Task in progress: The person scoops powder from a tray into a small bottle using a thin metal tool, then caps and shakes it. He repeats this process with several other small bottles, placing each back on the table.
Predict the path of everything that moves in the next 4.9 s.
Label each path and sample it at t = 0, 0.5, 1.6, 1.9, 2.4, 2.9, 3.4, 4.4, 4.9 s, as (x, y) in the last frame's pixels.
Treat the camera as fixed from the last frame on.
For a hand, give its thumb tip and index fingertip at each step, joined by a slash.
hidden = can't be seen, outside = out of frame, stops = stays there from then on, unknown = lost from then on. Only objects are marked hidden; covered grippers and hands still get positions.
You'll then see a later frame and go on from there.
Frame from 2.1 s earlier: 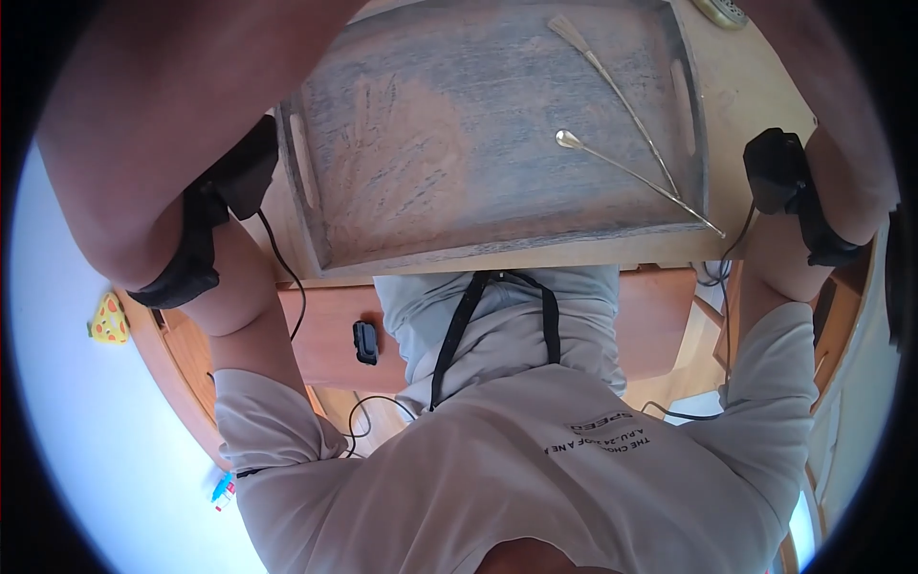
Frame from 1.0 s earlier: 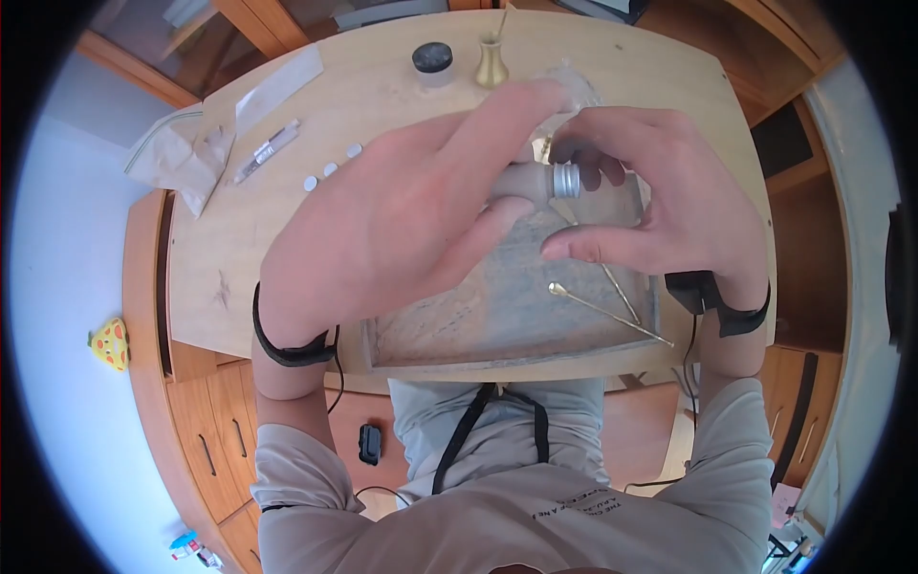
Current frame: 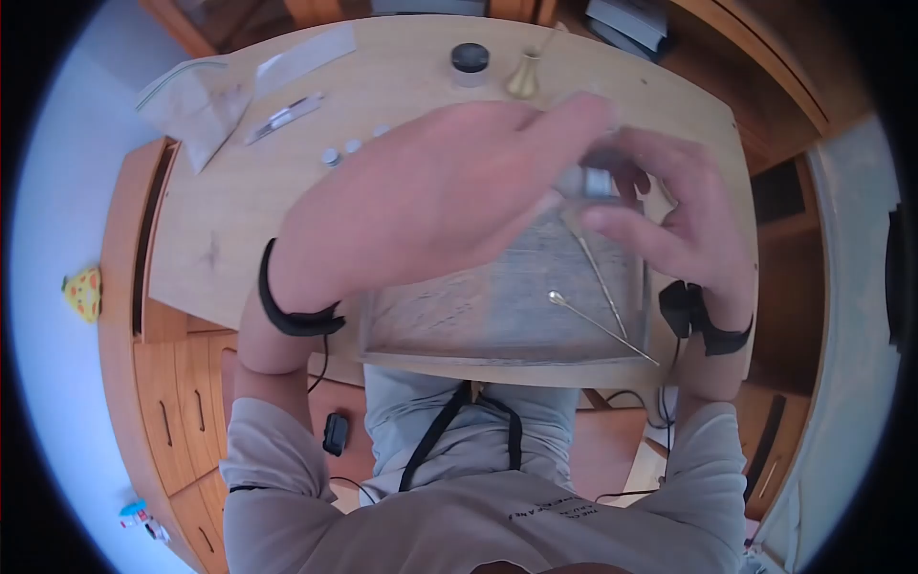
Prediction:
small glass bottle with silver cap: (581, 182) (568, 163) (586, 172) (606, 217) (564, 150) (522, 95) (429, 94) (414, 110) (480, 121)
left hand: (532, 197)/(596, 117) (541, 188)/(590, 101) (607, 76)/(553, 183) (606, 174)/(596, 131) (586, 217)/(616, 147) (516, 124)/(519, 87) (436, 101)/(436, 81) (415, 110)/(412, 96) (480, 118)/(487, 104)
right hand: (589, 207)/(606, 180) (600, 194)/(618, 143) (579, 205)/(630, 169) (609, 211)/(643, 204) (649, 171)/(648, 195) (637, 116)/(645, 158) (645, 95)/(669, 165) (632, 103)/(649, 171) (638, 104)/(654, 173)

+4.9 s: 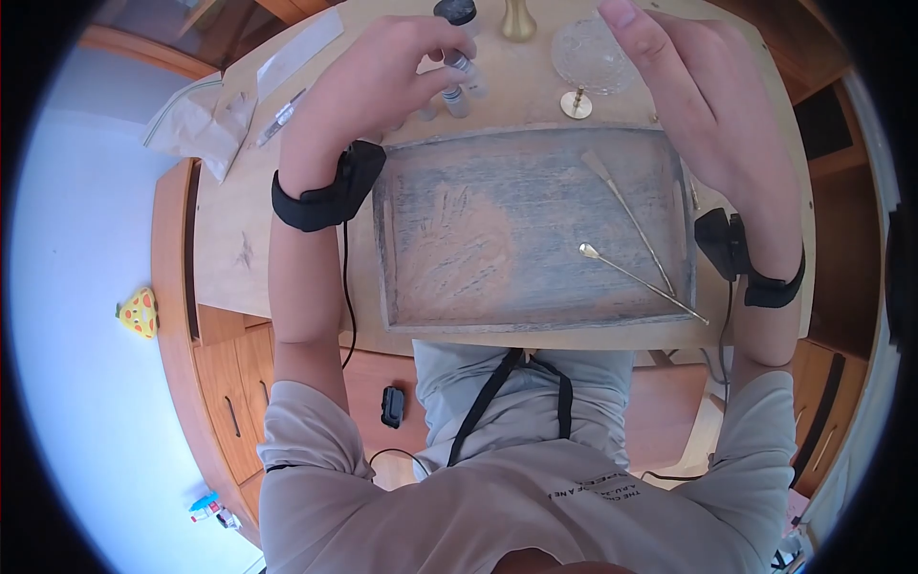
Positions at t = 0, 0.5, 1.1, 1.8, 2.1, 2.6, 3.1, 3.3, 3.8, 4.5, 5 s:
small glass bottle with silver cap: (465, 72) (473, 91) stops
small glass bottle with silver cap: (384, 115) (384, 115) (384, 115) (384, 115) (384, 115) (397, 117) (418, 119) (419, 118) (414, 119) (419, 114) (419, 113)
left hand: (460, 68)/(467, 52) (461, 86)/(475, 69) (427, 96)/(422, 61) (425, 94)/(419, 84) (418, 96)/(416, 76) (385, 111)/(377, 103) (412, 110)/(405, 87) (420, 107)/(413, 82) (414, 109)/(415, 84) stops
right hand: (610, 5)/(663, 91) outside/(655, 89) outside/(659, 92) outside/(662, 93) outside/(667, 89) (598, 9)/(674, 98) (594, 4)/(670, 94) (594, 12)/(669, 94) stops

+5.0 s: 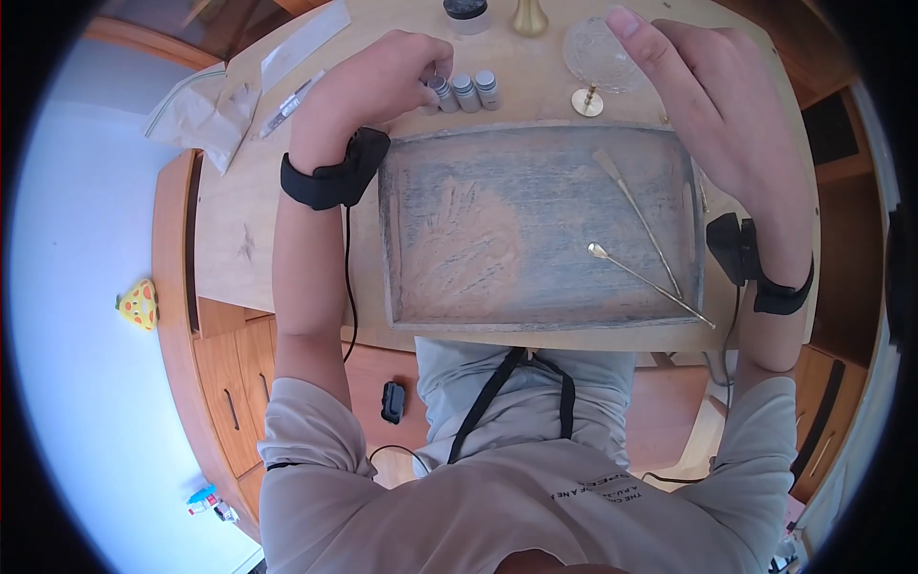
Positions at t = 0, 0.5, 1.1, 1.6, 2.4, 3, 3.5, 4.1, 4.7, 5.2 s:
small glass bottle with silver cap: hidden hidden hidden hidden hidden (371, 127) (404, 108) stops
small glass bottle with silver cap: hidden hidden hidden hidden hidden hidden hidden hidden (356, 140) (390, 117)
left hand: (426, 97)/(431, 74) (428, 98)/(433, 76) (430, 99)/(434, 73) (429, 97)/(433, 76) (424, 100)/(432, 75) (354, 127)/(359, 99) (389, 109)/(398, 80) (399, 108)/(407, 77) (345, 135)/(344, 100) (378, 109)/(386, 80)

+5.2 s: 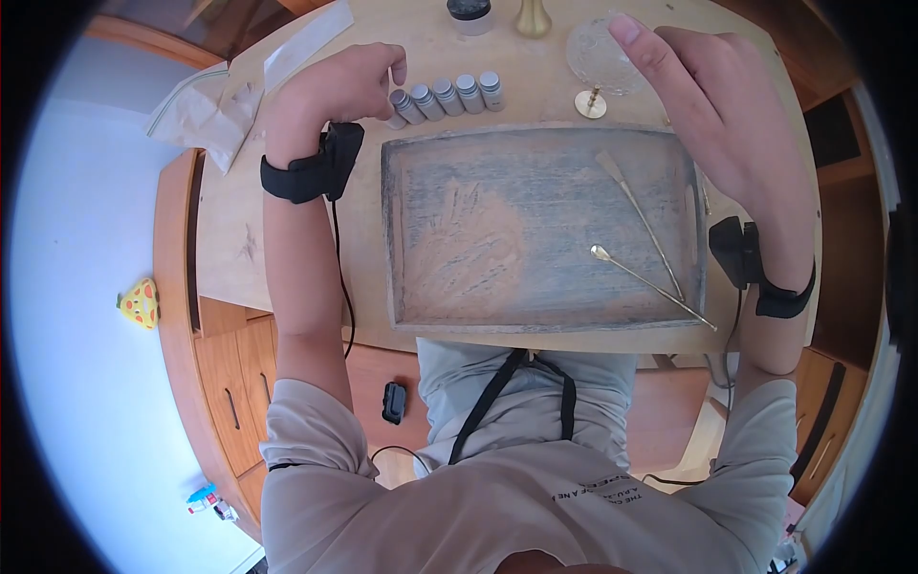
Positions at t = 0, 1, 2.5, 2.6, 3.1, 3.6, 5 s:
round brass tamper with stem: (591, 103) (591, 103) (606, 92) (598, 84) (577, 99) (572, 106) (550, 106)
left hand: (381, 109)/(390, 80) (391, 120)/(393, 81) (479, 84)/(467, 28) (516, 92)/(507, 28) (570, 137)/(564, 79) (563, 136)/(570, 87) (529, 134)/(545, 79)
right hand: (613, 16)/(688, 109) (620, 47)/(673, 79) (625, 74)/(619, 64) (621, 67)/(614, 56) (618, 94)/(617, 66) (609, 92)/(617, 71) (587, 120)/(607, 99)

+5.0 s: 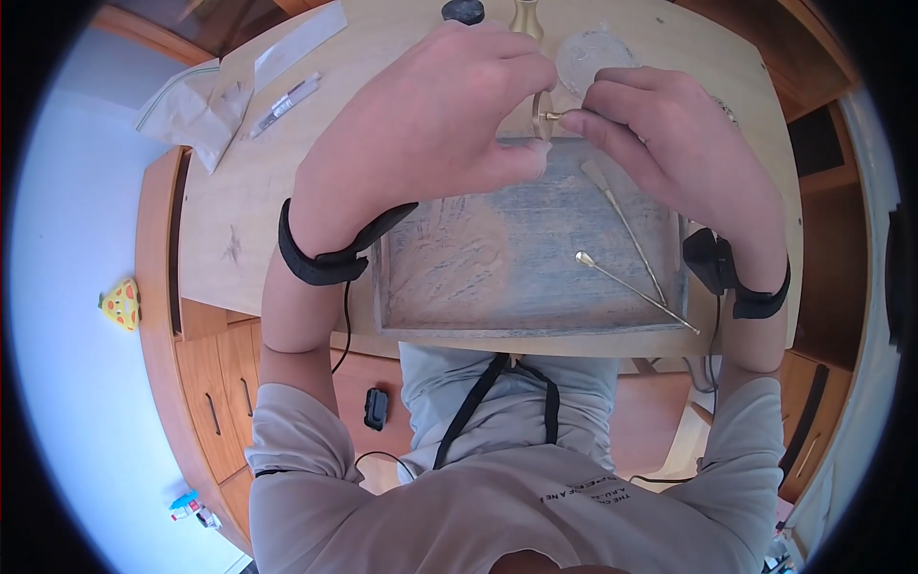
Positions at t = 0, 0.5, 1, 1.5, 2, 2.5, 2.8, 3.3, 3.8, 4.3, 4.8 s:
round brass tamper with stem: (545, 116) (544, 117) (543, 118) (537, 101) (533, 93) (541, 102) (543, 102) (569, 92) (588, 87) (657, 107) (640, 119)
left hand: (523, 143)/(541, 89) (519, 143)/(541, 89) (514, 143)/(536, 89) (514, 132)/(539, 79) (512, 123)/(543, 62) (507, 127)/(546, 69) (520, 130)/(548, 66) (542, 160)/outside (532, 144)/outside (524, 138)/(483, 29) (514, 139)/(479, 38)
right hand: (579, 130)/(599, 111) (575, 132)/(598, 117) (573, 130)/(585, 111) (577, 117)/(583, 89) (570, 108)/(578, 87) (569, 114)/(583, 93) (574, 112)/(584, 95) (591, 105)/(575, 83) (602, 78)/(618, 87) (656, 91)/(673, 98) (648, 110)/(651, 105)

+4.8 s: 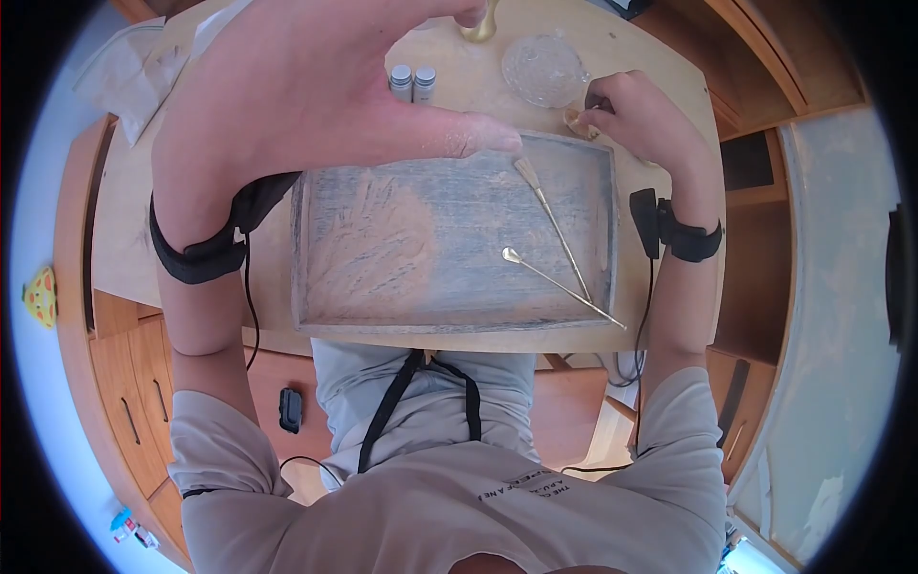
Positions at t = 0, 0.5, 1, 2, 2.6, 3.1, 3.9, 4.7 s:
round brass tamper with stem: (581, 123) (569, 122) (565, 124) (558, 120) stops
left hand: (477, 124)/(466, 15) (476, 125)/(459, 20) (471, 128)/(446, 29) (466, 133)/(437, 38) (465, 135)/(432, 42) (476, 141)/(441, 43) (446, 133)/(417, 51) (390, 80)/(420, 42)
right hand: (591, 116)/(593, 112) (587, 118)/(584, 106) (586, 122)/(579, 109) (565, 108)/(580, 108) (575, 116)/(577, 112) (573, 107)/(589, 109) (565, 113)/(585, 116) (565, 111)/(583, 118)

